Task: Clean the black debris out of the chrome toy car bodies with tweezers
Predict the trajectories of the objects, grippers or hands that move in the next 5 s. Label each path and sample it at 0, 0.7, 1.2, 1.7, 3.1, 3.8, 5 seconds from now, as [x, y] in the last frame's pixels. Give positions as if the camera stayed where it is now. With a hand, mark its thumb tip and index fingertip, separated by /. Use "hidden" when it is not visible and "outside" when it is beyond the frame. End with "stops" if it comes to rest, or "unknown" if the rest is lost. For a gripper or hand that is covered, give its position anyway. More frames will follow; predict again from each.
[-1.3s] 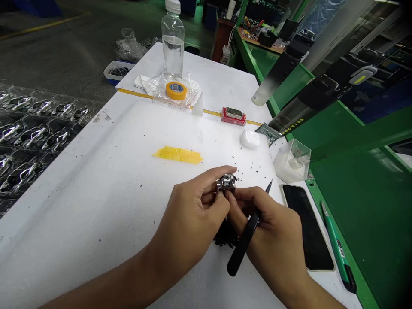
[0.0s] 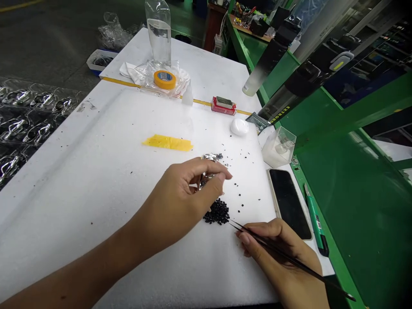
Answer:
black tweezers: [290, 259] [336, 269] hidden hidden [305, 155] [275, 205] [268, 207]
chrome toy car body: [207, 170] [234, 196] [234, 201] [226, 185] [218, 192] [206, 163] [207, 163]
left hand: [228, 176]/[234, 180] [258, 224]/[267, 225] [249, 224]/[251, 228] [248, 203]/[240, 220] [218, 171]/[227, 167] [208, 151]/[205, 141] [207, 153]/[209, 140]
right hand: [240, 232]/[247, 238] [283, 240]/[294, 247] unknown

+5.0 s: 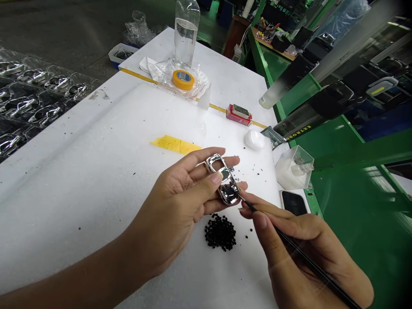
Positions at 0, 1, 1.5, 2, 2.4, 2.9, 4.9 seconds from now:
black tweezers: [299, 252] [317, 193] [321, 179] [397, 288] [378, 275] [410, 202] hidden
chrome toy car body: [223, 179] [224, 178] [229, 191] [231, 194] [231, 196] [242, 197] hidden
thin metal rod: hidden hidden [312, 162] [296, 204] [291, 200] [362, 168] hidden
left hand: [226, 168]/[229, 153] [230, 164]/[222, 151] [241, 175]/[220, 198] [242, 174]/[221, 201] [241, 174]/[221, 200] [255, 197]/[228, 184] unknown

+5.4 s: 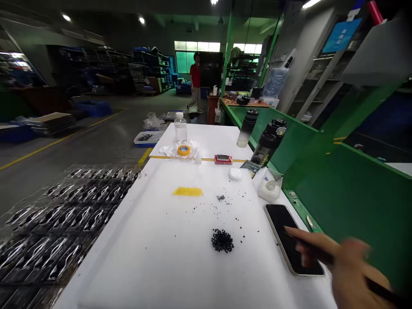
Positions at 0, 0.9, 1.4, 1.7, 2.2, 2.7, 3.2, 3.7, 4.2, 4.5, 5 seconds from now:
black tweezers: hidden [261, 199] [255, 207] [263, 208] [253, 206] [254, 204] [258, 208] [254, 210] [246, 207] stops
chrome toy car body: hidden [216, 210] [207, 207] [205, 209] [207, 211] [207, 212] [207, 209] [210, 205] stops

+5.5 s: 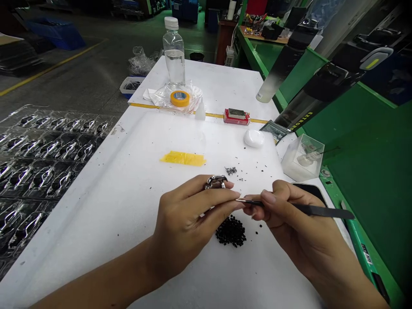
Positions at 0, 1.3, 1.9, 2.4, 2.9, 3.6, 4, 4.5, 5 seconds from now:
black tweezers: [296, 209] [297, 208] [300, 217] [299, 220] [275, 160] [204, 152] [205, 151] [265, 149] [282, 222]
chrome toy car body: [216, 184] [220, 187] [214, 180] [214, 183] [225, 215] [229, 224] [230, 226] [225, 203] [214, 195]
left hand: [235, 201]/[239, 195] [238, 210]/[247, 206] [236, 199]/[237, 188] [236, 199]/[243, 194] [253, 232]/[247, 245] [244, 234]/[252, 248] [240, 232]/[259, 241] [217, 178]/[233, 184] [222, 172]/[227, 195]
right hand: [262, 192]/[274, 211] [266, 200]/[275, 211] [263, 196]/[274, 211] [259, 200]/[272, 214] [223, 156]/[235, 161] [177, 152]/[192, 160] [178, 153]/[192, 160] [232, 146]/[247, 153] [235, 202]/[241, 214]

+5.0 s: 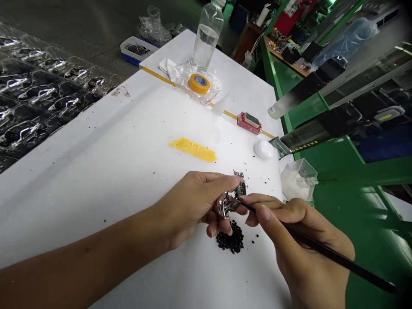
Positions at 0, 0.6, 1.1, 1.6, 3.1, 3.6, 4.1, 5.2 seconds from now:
black tweezers: [315, 245] [307, 242] [302, 239] [352, 221] [365, 270] [400, 283] outside [294, 261]
chrome toy car body: [230, 198] [230, 202] [229, 203] [246, 201] [235, 200] [234, 191] [261, 208] [223, 191]
thin metal rod: [320, 182] [320, 182] [320, 182] [320, 182] [280, 204] hidden hidden hidden
left hand: [247, 177]/[246, 202] [244, 182]/[243, 207] [243, 181]/[241, 207] [250, 175]/[266, 181] [235, 179]/[244, 177] [237, 180]/[236, 168] [275, 201]/[255, 190] [240, 176]/[241, 167]
right hand: [255, 212]/[263, 226] [250, 208]/[258, 222] [247, 208]/[256, 221] [289, 202]/[299, 201] [293, 210]/[355, 189] unknown

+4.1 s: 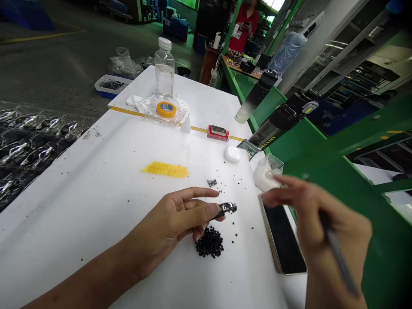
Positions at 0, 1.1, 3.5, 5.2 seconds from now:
black tweezers: [335, 245] [261, 249] [254, 182] hidden
chrome toy car body: [220, 210] [188, 204] [201, 229] [194, 194]
left hand: [222, 202]/[219, 195] [197, 187]/[202, 179] [222, 215]/[230, 231] [187, 186]/[187, 173]
right hand: [284, 189]/[273, 181] [226, 238]/[233, 241] [202, 168]/[211, 180] unknown

